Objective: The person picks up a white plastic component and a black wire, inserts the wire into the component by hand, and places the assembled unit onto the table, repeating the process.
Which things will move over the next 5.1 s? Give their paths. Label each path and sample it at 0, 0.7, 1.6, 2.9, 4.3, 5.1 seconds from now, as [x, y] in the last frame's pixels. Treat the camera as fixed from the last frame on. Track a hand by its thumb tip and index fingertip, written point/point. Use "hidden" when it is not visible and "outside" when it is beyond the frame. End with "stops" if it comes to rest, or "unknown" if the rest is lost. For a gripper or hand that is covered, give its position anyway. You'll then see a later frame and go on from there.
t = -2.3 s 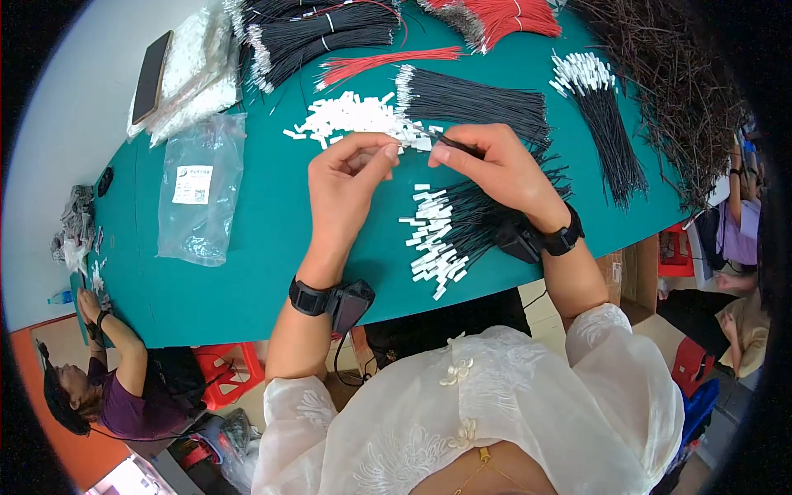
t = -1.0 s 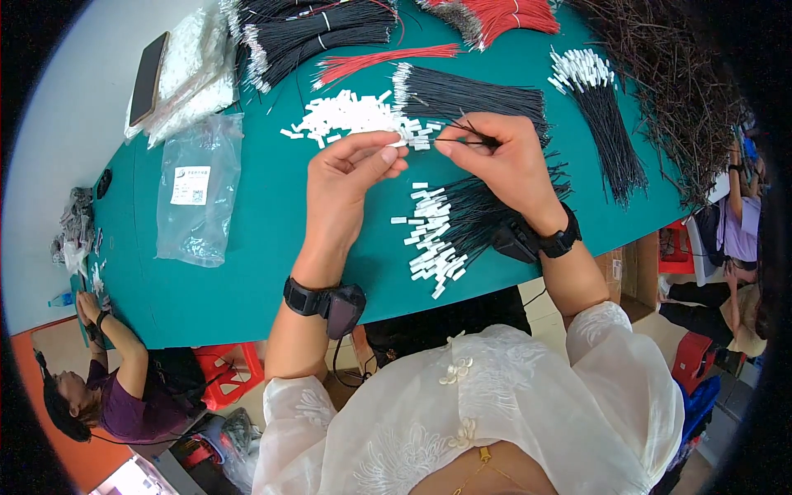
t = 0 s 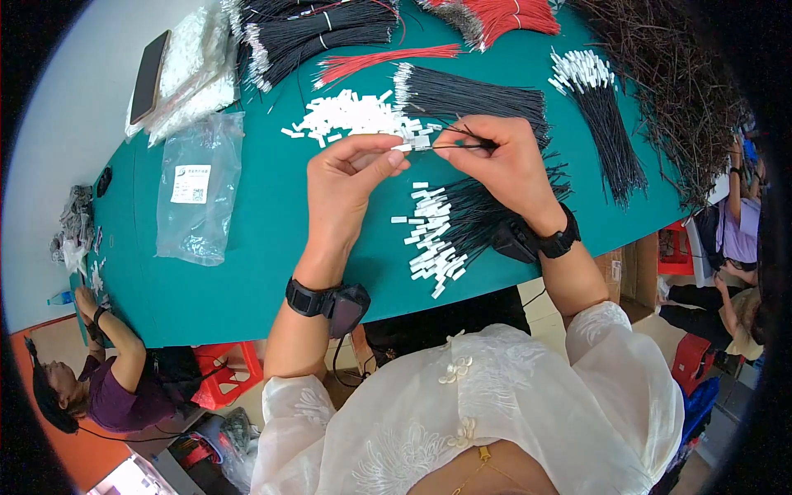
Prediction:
bunch of black wires: [485, 144] [479, 144] [473, 111] [468, 140] [479, 134] [478, 135]
white plastic connector: [401, 148] [413, 154] [424, 189] hidden hidden hidden
single black wire: [453, 146] [453, 146] [470, 177] hidden hidden hidden
left hand: [397, 155]/[396, 139] [406, 162]/[405, 147] [415, 198]/[413, 185] [389, 145]/[391, 136] [381, 142]/[385, 131] [371, 142]/[383, 132]
right hand: [451, 154]/[448, 145] [445, 159]/[440, 145] [474, 118]/[485, 126] [441, 147]/[439, 145] [441, 137]/[446, 138] [440, 139]/[445, 140]

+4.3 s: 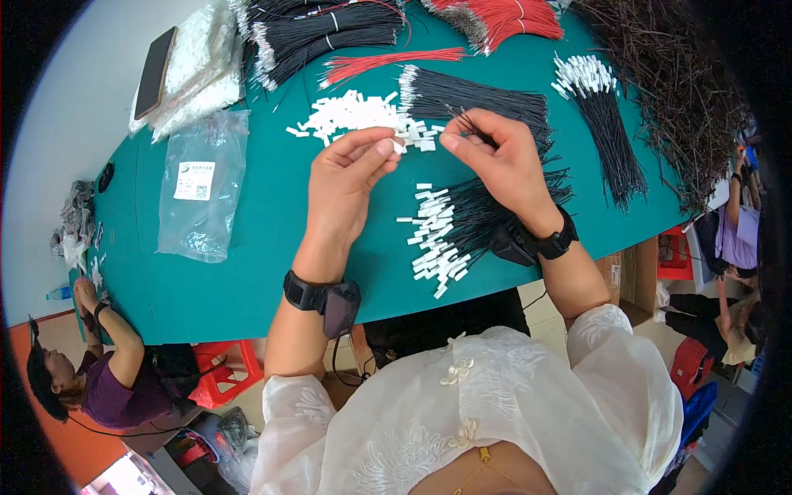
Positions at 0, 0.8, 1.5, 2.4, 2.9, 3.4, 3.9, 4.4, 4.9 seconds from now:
bunch of black wires: [483, 136] [482, 136] [483, 137] [482, 138] [480, 140] [473, 142] [468, 145] [468, 150] [524, 83]
white plastic connector: [397, 147] [388, 154] [399, 143] [406, 145] [413, 149] [414, 150] [414, 149] [417, 155] [439, 196]
single black wire: hidden hidden hidden hidden [437, 145] [432, 148] [429, 147] [430, 154] [485, 173]
left hand: [386, 141]/[390, 131] [376, 142]/[388, 132] [393, 145]/[401, 130] [401, 149]/[407, 135] [408, 152]/[413, 139] [408, 153]/[413, 140] [410, 153]/[413, 140] [412, 156]/[417, 145] [430, 194]/[433, 184]
right hand: [446, 138]/[451, 140] [445, 140]/[450, 141] [446, 141]/[451, 142] [447, 144]/[452, 145] [445, 147]/[450, 146] [439, 150]/[444, 147] [436, 151]/[438, 144] [436, 160]/[440, 150] [528, 94]/[538, 98]

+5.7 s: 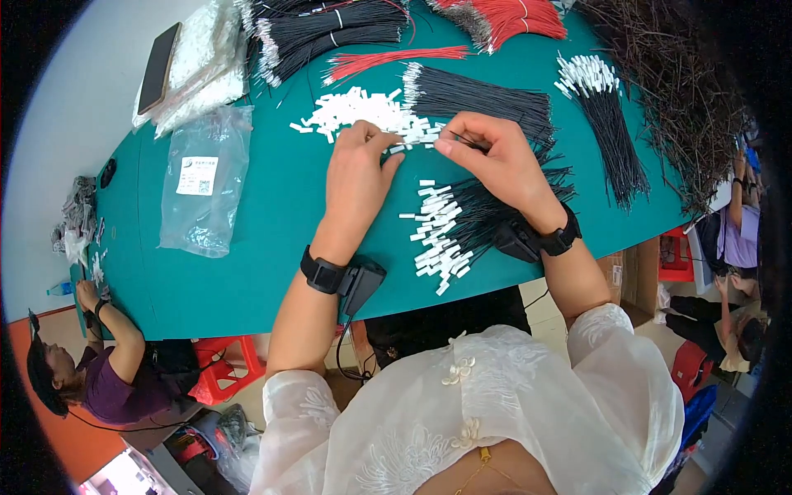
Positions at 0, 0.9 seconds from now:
left hand: [393, 156]/[393, 146] [406, 147]/[409, 129]

